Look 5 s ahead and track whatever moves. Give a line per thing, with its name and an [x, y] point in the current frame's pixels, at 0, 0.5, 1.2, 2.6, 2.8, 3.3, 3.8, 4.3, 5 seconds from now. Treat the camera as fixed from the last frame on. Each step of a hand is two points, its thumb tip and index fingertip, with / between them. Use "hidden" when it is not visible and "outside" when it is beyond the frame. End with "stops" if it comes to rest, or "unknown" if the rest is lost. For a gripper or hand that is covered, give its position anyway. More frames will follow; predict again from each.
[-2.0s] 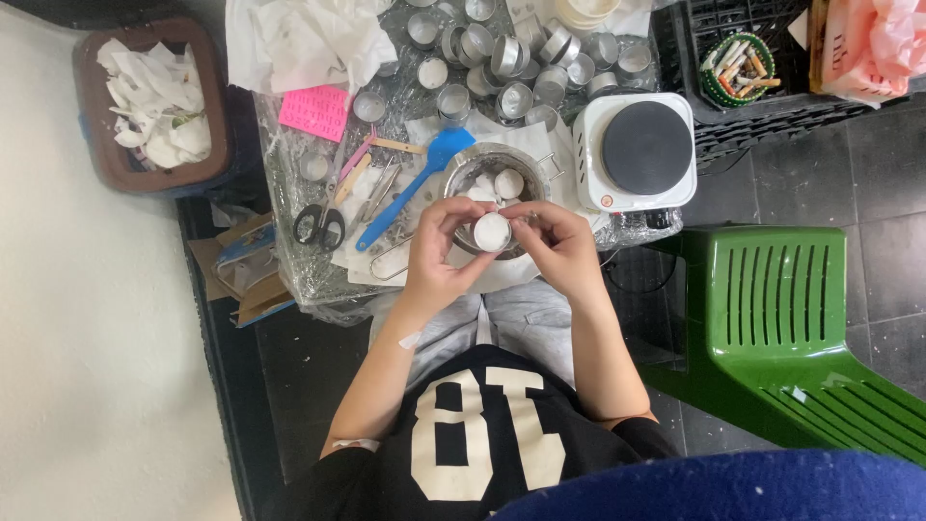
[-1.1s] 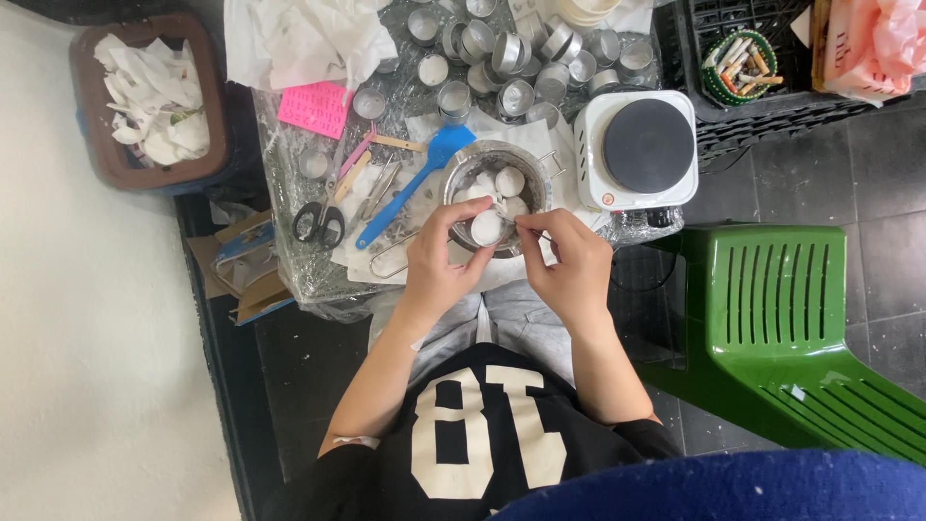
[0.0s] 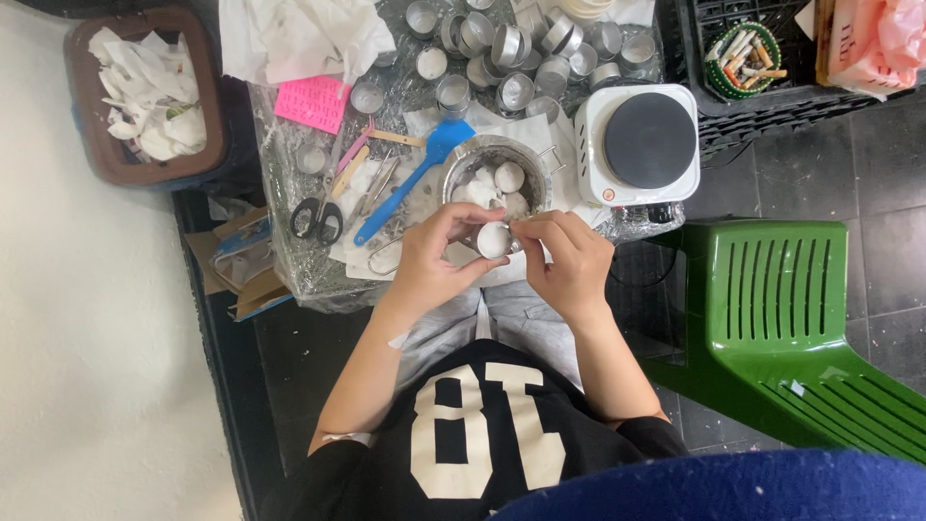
tealight candle in aluminium cup: [493, 239] [489, 218] [486, 230] [483, 232] [488, 234] [488, 235] [630, 169] [659, 137] [659, 137]
thin metal pick tool: [511, 227] [507, 210] [499, 221] [547, 208] [547, 214] [551, 215] hidden hidden [489, 180]
left hand: [506, 260]/[488, 213] [469, 206]/[502, 196] [465, 212]/[499, 215] [494, 248]/[464, 195] [494, 251]/[474, 203] [497, 253]/[484, 224] [449, 214]/[455, 206] [435, 214]/[440, 207] [414, 119]/[403, 92]
right hand: [522, 228]/[522, 229] [519, 221]/[519, 214] [514, 231]/[514, 225] [501, 248]/[539, 234] [499, 250]/[536, 238] [503, 253]/[540, 241] [617, 190]/[652, 175] [698, 154]/[726, 157] [502, 194]/[488, 185]

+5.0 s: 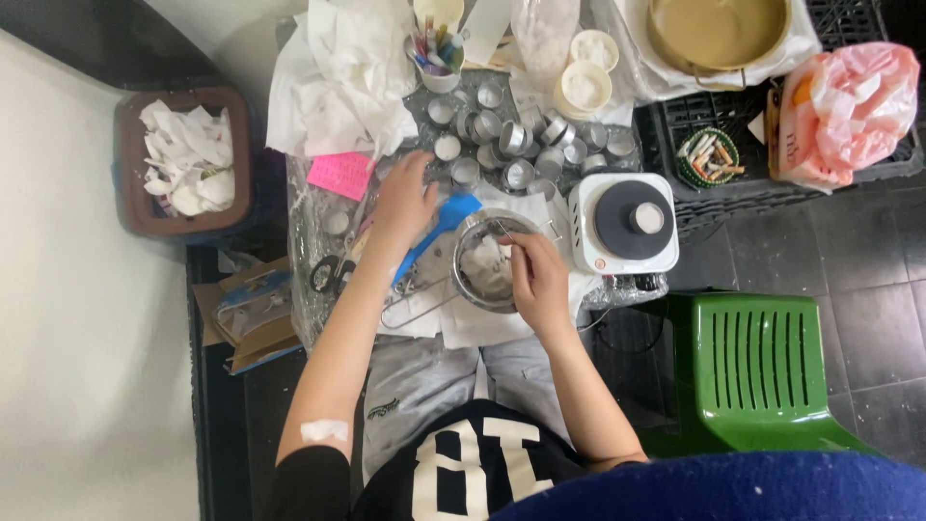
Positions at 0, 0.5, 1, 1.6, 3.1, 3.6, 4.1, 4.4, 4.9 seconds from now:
tealight candle in aluminium cup: [447, 148] [445, 164] [484, 257] [502, 258] [504, 278] [504, 284] [507, 282] [506, 279] [506, 271]
thin metal pick tool: [505, 236] [514, 229] [518, 256] [522, 261] [524, 272] [523, 272] [519, 275] stops
left hand: [436, 181]/[429, 158] [452, 179]/[441, 143] [507, 266]/[478, 233] [511, 281]/[500, 233] [505, 302]/[510, 256] [500, 306]/[512, 264] [514, 312]/[515, 262] [518, 307]/[511, 260] [511, 287]/[509, 250]
right hand: [516, 249]/[504, 240] [529, 249]/[521, 232] [530, 271]/[529, 259] [535, 274]/[536, 264] [535, 277]/[531, 273] [534, 282]/[531, 276] [530, 285]/[529, 282] stops

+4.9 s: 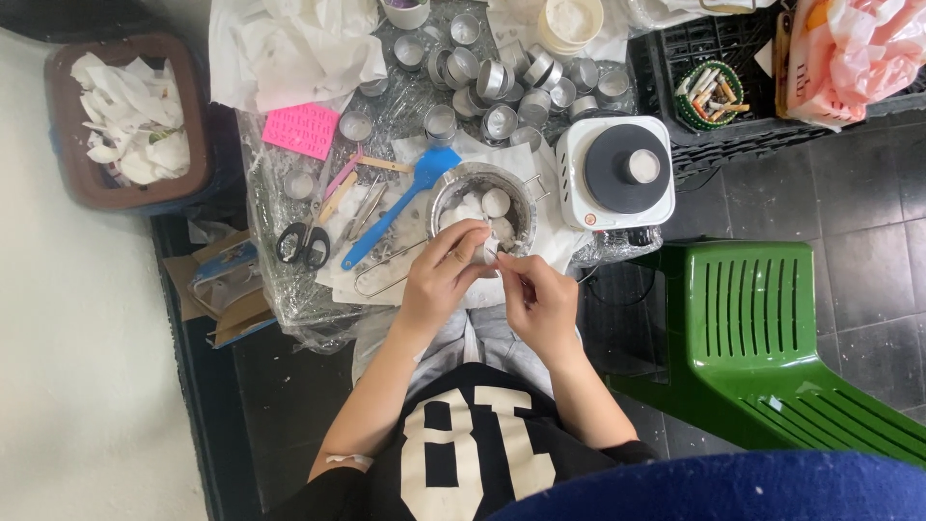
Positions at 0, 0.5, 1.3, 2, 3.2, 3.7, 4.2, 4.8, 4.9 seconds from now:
tealight candle in aluminium cup: [485, 250] [472, 239] [471, 232] [478, 254] [483, 259] [483, 254] [484, 248] stops
left hand: [492, 265]/[486, 227] [487, 251]/[475, 217] [464, 247]/[469, 207] [464, 272]/[482, 233] [495, 281]/[487, 235] [496, 272]/[484, 230] [488, 262]/[484, 227] [488, 246]/[494, 230] [486, 244]/[494, 228]
right hand: [505, 264]/[505, 259] [512, 257]/[509, 250] [517, 250]/[516, 234] [506, 255]/[505, 247] [510, 266]/[511, 257] [503, 268]/[504, 256] [505, 270]/[505, 257] [516, 263]/[508, 256] [516, 262]/[507, 255]

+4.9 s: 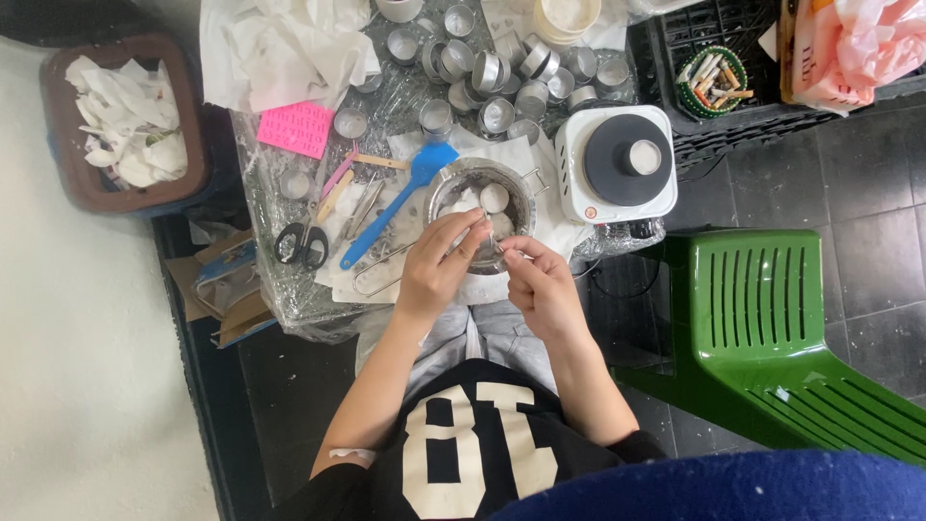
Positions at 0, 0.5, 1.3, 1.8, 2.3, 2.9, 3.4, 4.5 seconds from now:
tealight candle in aluminium cup: [479, 239] [458, 231] [453, 222] [460, 233] [471, 235] [472, 236] [474, 238] [459, 230]
thin metal pick tool: [498, 245] [504, 213] [507, 219] [492, 242] [499, 233] [497, 240] stops
left hand: [481, 239]/[487, 223] [478, 234]/[459, 203] [455, 232]/[462, 194] [478, 248]/[458, 209] [487, 258]/[480, 209] [480, 253]/[487, 216] [474, 254]/[489, 220] [492, 247]/[473, 214]
right hand: [512, 256]/[503, 249] [519, 231]/[512, 225] [520, 237]/[513, 227] [504, 251]/[506, 242] [515, 243]/[515, 233] [513, 247]/[509, 241] [508, 252]/[502, 245] [511, 251]/[512, 248]

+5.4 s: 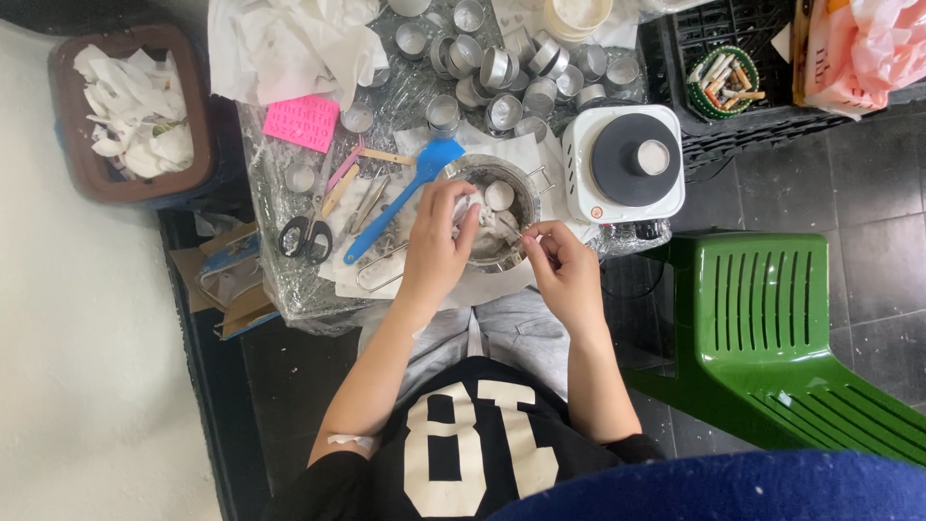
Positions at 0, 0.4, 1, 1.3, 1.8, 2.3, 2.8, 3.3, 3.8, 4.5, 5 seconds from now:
tealight candle in aluminium cup: [463, 213] [463, 219] [471, 229] [476, 229] [480, 225] [487, 230] [492, 232] [499, 233] [500, 233] [500, 236] [512, 223]
thin metal pick tool: [515, 240] [513, 223] [502, 238] [501, 230] [502, 232] [506, 236] [508, 234] [523, 238] [521, 242] [519, 243] [539, 215]
left hand: [475, 207]/[468, 188] [455, 230]/[475, 190] [490, 245]/[473, 189] [497, 252]/[477, 208] [483, 252]/[484, 202] [494, 256]/[487, 210] [501, 256]/[484, 208] [485, 229]/[494, 209] [486, 222]/[501, 213] [487, 222]/[490, 220] [469, 231]/[496, 193]

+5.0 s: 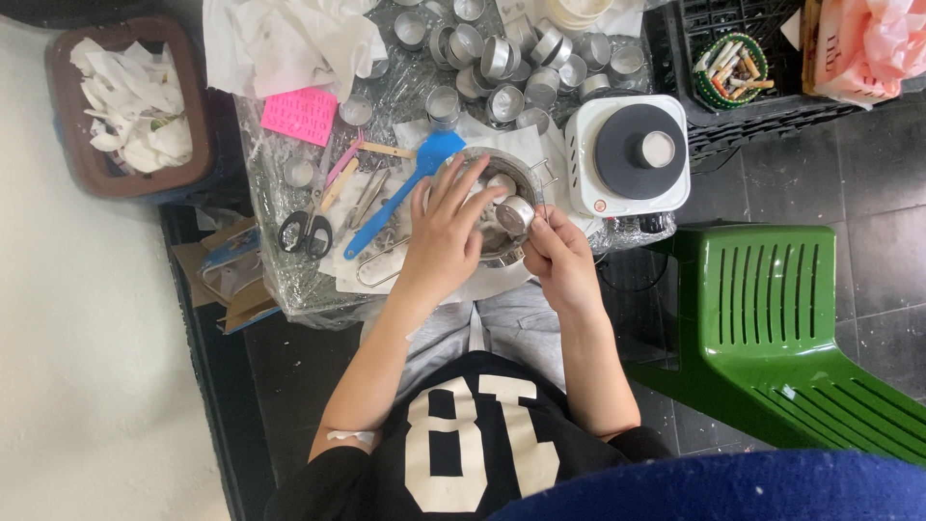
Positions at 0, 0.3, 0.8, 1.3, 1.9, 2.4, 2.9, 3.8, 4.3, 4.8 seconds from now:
tealight candle in aluminium cup: [514, 216] [510, 219] [479, 211] [473, 206] [485, 220] stops
thin metal pick tool: [541, 207] [537, 209] [521, 202] [505, 194] [509, 219] [511, 221] [507, 223] [507, 227] [511, 222] [504, 241]
left hand: [470, 224]/[496, 185] [515, 244]/[506, 199] [491, 233]/[476, 192] [483, 226]/[469, 180] [500, 249]/[490, 194] stops
right hand: [538, 221]/[529, 219] [537, 219]/[526, 227] [536, 222]/[521, 225] [532, 229]/[520, 190] [520, 229]/[517, 220] [524, 232]/[523, 221] [521, 234]/[520, 225] [518, 237]/[518, 230] [529, 232]/[528, 225] [516, 244]/[514, 237]

